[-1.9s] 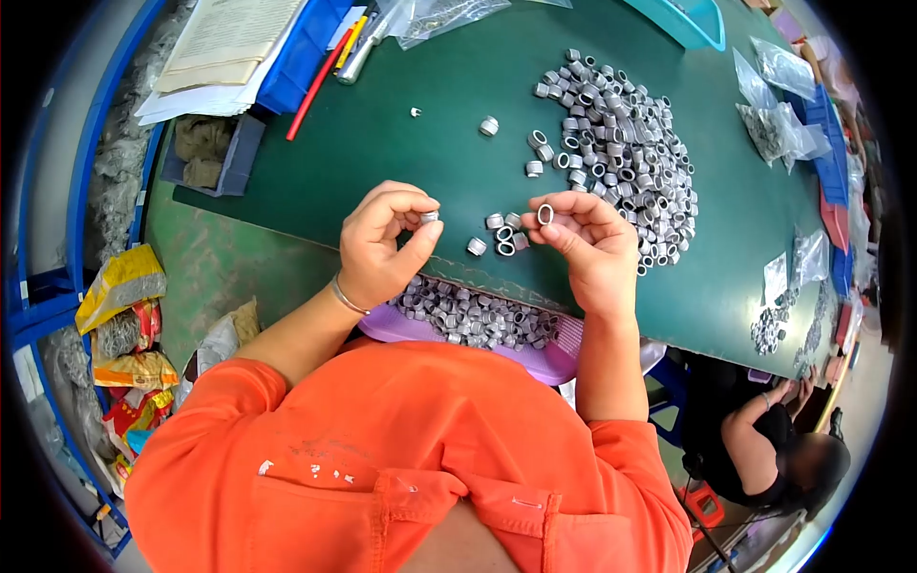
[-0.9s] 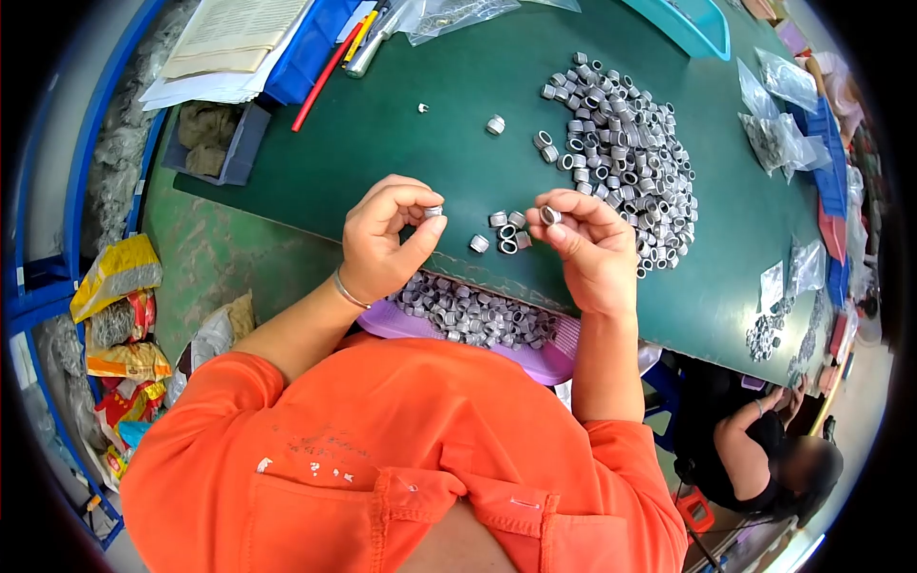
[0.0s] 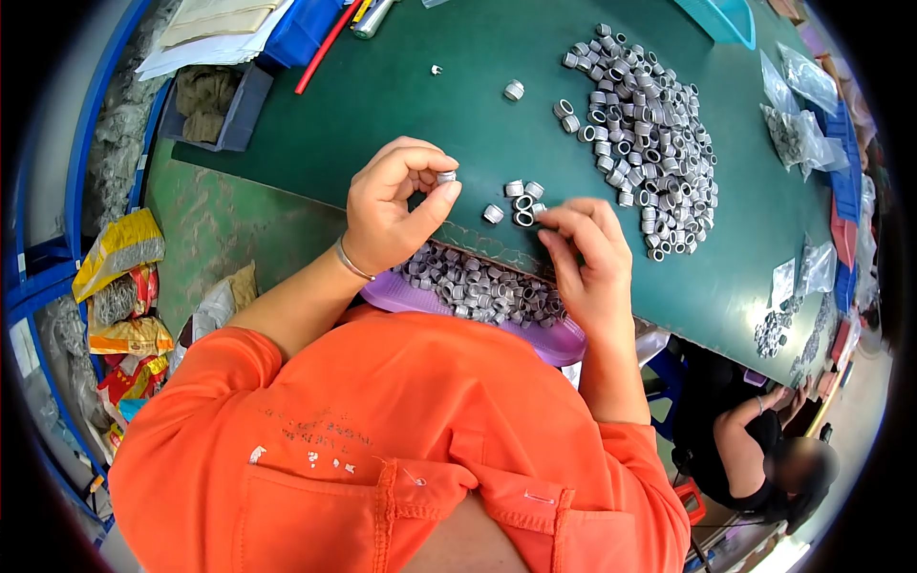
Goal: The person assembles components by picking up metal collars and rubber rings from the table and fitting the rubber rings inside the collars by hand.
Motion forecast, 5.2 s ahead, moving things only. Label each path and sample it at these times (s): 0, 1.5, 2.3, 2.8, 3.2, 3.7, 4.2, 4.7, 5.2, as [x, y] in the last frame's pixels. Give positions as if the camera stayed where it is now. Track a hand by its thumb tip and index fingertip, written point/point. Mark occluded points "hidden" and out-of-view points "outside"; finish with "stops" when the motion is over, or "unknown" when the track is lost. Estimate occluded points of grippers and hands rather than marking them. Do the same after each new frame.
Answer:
grey metal collar: [534, 189] [534, 189] [534, 189] [555, 213] hidden hidden hidden hidden hidden
grey metal collar: [514, 188] [514, 188] [514, 188] [514, 188] [507, 196] [536, 211] [540, 204] [548, 203] [561, 226]
right hand: [543, 239]/[548, 224] [527, 232]/[530, 210] [551, 242]/[534, 231] [559, 219]/[560, 203] [515, 205]/[513, 185] [540, 229]/[568, 179] [528, 220]/[550, 197] [546, 216]/[562, 195] [558, 230]/[550, 211]

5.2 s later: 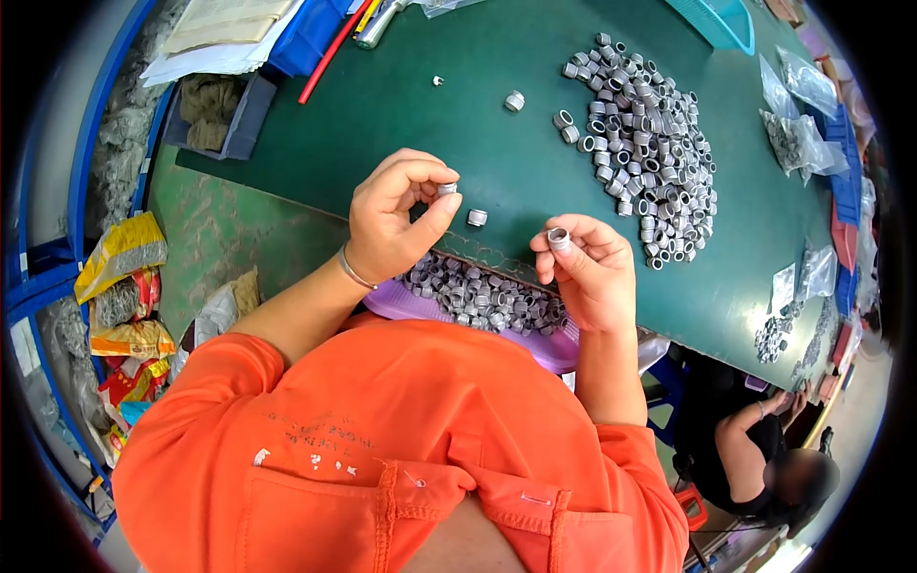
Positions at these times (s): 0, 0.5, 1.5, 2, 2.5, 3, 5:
grey metal collar: [447, 189] [471, 212] [467, 210] [457, 195] [446, 181] [447, 185] [450, 189]
grey metal collar: [559, 238] [501, 214] [477, 204] [479, 204] hidden hidden hidden
grey metal collar: [477, 218] [477, 218] [477, 218] [477, 218] [477, 218] [512, 221] hidden
left hand: [447, 197]/[450, 178] [471, 223]/[478, 190] [470, 216]/[478, 193] unknown
right hand: [557, 240]/[549, 221] [518, 220]/[522, 211] [495, 218]/[537, 193] [492, 219]/[543, 174] [492, 262]/[480, 252] [520, 223]/[513, 203] [597, 219]/[608, 202]

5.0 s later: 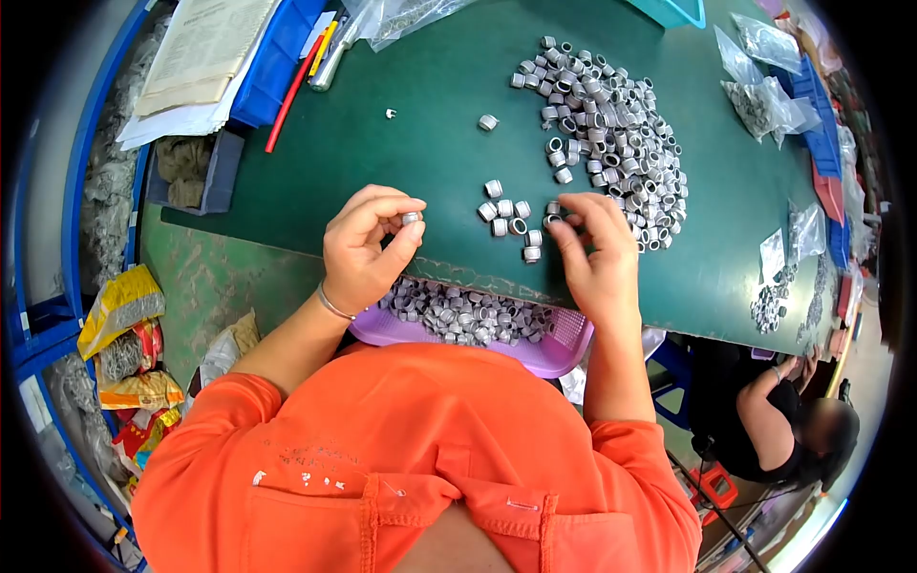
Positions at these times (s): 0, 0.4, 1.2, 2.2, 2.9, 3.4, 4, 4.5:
grey metal collar: [411, 218] [412, 219] [409, 225] hidden hidden [477, 291] [431, 226] [414, 217]
grey metal collar: [552, 222] [539, 210] [547, 247] hidden hidden hidden hidden hidden
grey metal collar: [532, 254] [532, 254] [532, 254] [532, 254] [548, 271] [539, 277] hidden hidden
grey metal collar: [534, 238] [534, 238] [534, 238] [534, 238] [534, 238] [534, 238] [535, 245] [553, 262]
right hand: [561, 223]/[569, 204] [543, 215]/[553, 203] [540, 259]/[586, 195] [558, 282]/[565, 277] [558, 274]/[544, 252] [556, 276]/[541, 268] [539, 250]/[548, 232] [555, 271]/[551, 250]

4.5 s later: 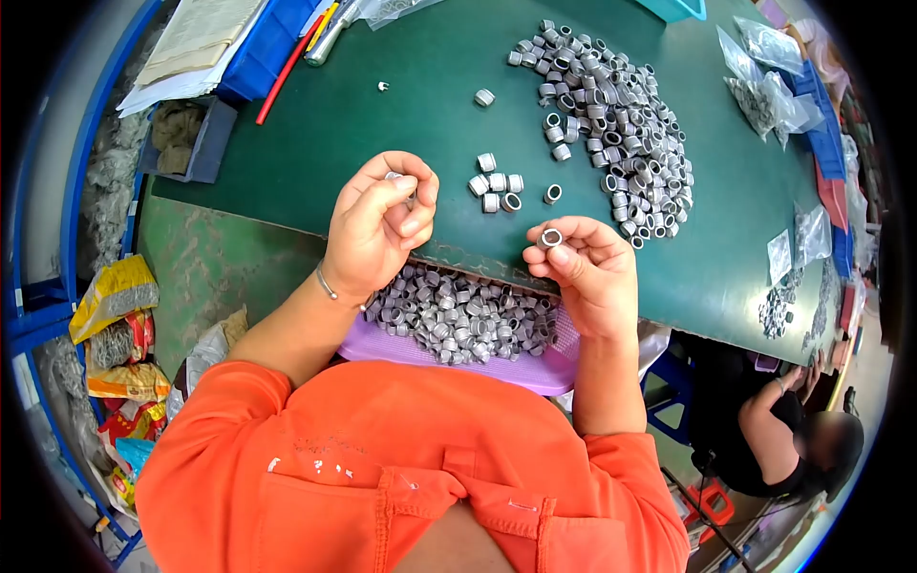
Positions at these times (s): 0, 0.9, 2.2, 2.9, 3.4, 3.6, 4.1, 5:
grey metal collar: [397, 180] [387, 184] [446, 244] [428, 281] [394, 218] [387, 214] stops
grey metal collar: [552, 193] [551, 230] hidden hidden hidden hidden hidden hidden
grey metal collar: [512, 202] [512, 202] [501, 247] [487, 290] hidden hidden hidden hidden
grey metal collar: [490, 202] [490, 202] [490, 202] [490, 202] [515, 224] [522, 230] hidden hidden
left hand: [402, 178]/[423, 171] [407, 187]/[416, 176] [491, 256]/[491, 234] [467, 289]/[468, 268] [438, 218]/[435, 211] [434, 214]/[430, 207] stops
right hand: [552, 247]/[547, 224] [548, 241]/[549, 215] [516, 239]/[503, 230] [504, 268]/[493, 261] [517, 219]/[508, 200] [522, 226]/[515, 210] [519, 202]/[521, 180] [510, 200]/[513, 179]

